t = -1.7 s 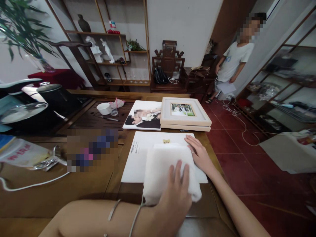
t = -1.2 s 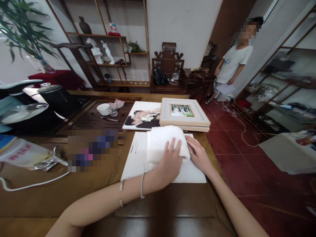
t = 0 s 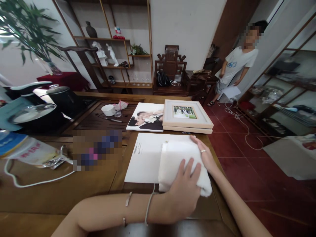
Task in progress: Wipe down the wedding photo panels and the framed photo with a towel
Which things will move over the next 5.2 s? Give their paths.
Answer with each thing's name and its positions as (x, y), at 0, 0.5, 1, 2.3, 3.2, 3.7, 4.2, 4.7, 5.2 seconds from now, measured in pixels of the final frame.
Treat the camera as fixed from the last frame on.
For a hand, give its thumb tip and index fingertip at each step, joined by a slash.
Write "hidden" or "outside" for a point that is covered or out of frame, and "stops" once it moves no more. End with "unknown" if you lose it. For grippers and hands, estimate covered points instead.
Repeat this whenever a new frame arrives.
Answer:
white folded towel: (182, 166) (173, 157) (179, 136) (165, 148) (164, 181) (152, 145) (150, 156) (140, 178) (143, 141)
left hand: (200, 196)/(198, 188) (189, 175)/(186, 174) (196, 147)/(193, 152) (180, 163)/(178, 162) (187, 206)/(182, 194) (164, 160)/(167, 159) (161, 172)/(163, 173) (151, 206)/(154, 199) (153, 155)/(154, 157)
right hand: (198, 141)/(191, 136) (192, 147)/(186, 141) (193, 151)/(187, 147) (190, 148)/(185, 140) stops

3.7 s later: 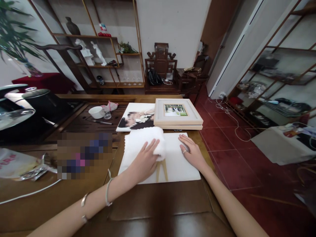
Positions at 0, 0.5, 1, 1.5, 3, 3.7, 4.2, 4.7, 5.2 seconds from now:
white folded towel: (143, 145) (141, 157) (132, 179) (134, 142) (135, 149) (134, 170) (135, 159) (133, 161) (139, 144)
left hand: (157, 159)/(159, 158) (153, 171)/(156, 173) (144, 206)/(147, 199) (145, 155)/(147, 157) (145, 163)/(147, 164) (146, 191)/(146, 194) (147, 177)/(150, 177) (144, 178)/(147, 181) (150, 156)/(152, 158)

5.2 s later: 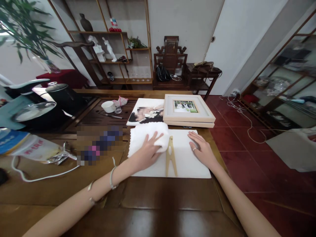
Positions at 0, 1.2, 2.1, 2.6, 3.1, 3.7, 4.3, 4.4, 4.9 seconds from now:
white folded towel: (149, 138) (178, 133) (170, 145) (174, 180) (159, 145) (162, 151) (152, 157) (145, 145) (133, 160)
left hand: (159, 151)/(161, 153) (198, 135)/(193, 139) (183, 164)/(183, 160) (190, 220)/(187, 209) (173, 162)/(174, 159) (177, 170)/(180, 167) (159, 179)/(162, 182) (152, 162)/(154, 166) (139, 177)/(139, 188)
right hand: (190, 143)/(187, 135) (192, 145)/(187, 144) (192, 143)/(187, 135) (197, 143)/(189, 136) (188, 153)/(185, 141) (190, 152)/(185, 141) stops

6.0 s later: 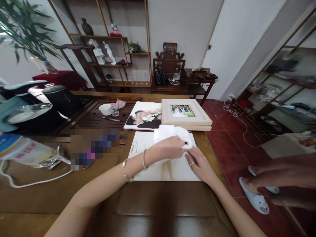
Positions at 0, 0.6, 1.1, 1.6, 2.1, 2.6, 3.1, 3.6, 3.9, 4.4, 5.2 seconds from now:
white folded towel: (172, 136) (167, 157) (174, 154) (169, 161) (167, 167) (159, 144) (159, 177) (136, 175) (134, 153) (135, 182) (159, 134)
left hand: (186, 150)/(182, 151) (179, 177)/(179, 174) (187, 178)/(187, 171) (181, 181)/(181, 174) (181, 185)/(180, 176) (171, 156)/(170, 155) (175, 198)/(173, 192) (141, 193)/(146, 199) (135, 170)/(143, 175) (138, 206)/(143, 212) (166, 143)/(166, 146)
right hand: (187, 156)/(181, 145) (190, 158)/(182, 145) (195, 149)/(192, 139) (190, 154)/(185, 143) (189, 156)/(184, 144) stops

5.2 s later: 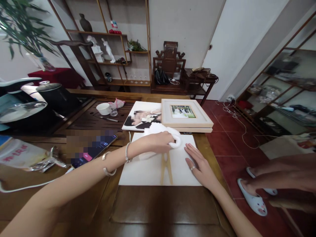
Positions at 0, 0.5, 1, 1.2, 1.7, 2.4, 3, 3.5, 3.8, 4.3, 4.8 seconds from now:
white folded towel: (159, 136) (164, 145) (166, 160) (174, 157) (156, 167) (163, 144) (161, 146) (163, 185) (161, 141) (158, 180) (152, 181)
left hand: (166, 146)/(166, 149) (178, 161)/(180, 157) (182, 183)/(184, 172) (193, 179)/(192, 167) (170, 180)/(175, 184) (173, 158)/(176, 160) (174, 158)/(176, 156) (185, 203)/(182, 195) (170, 155)/(174, 154) (171, 207)/(171, 204) (168, 200)/(168, 198)

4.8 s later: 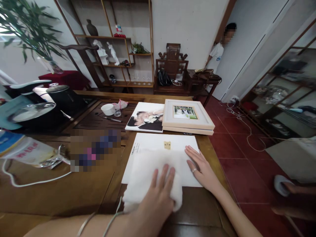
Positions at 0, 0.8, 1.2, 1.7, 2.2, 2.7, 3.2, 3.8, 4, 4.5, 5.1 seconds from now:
white folded towel: (154, 180) (139, 167) (138, 154) (135, 181) (137, 151) (161, 141) (152, 142) (163, 165) (164, 162) (165, 168) (166, 149)
left hand: (170, 200)/(169, 198) (142, 188)/(147, 193) (139, 173)/(148, 176) (141, 208)/(146, 210) (138, 167)/(146, 170) (165, 152)/(171, 154) (159, 154)/(167, 155) (178, 185)/(180, 180) (178, 186)/(180, 179) (182, 189)/(181, 184) (171, 163)/(179, 163)

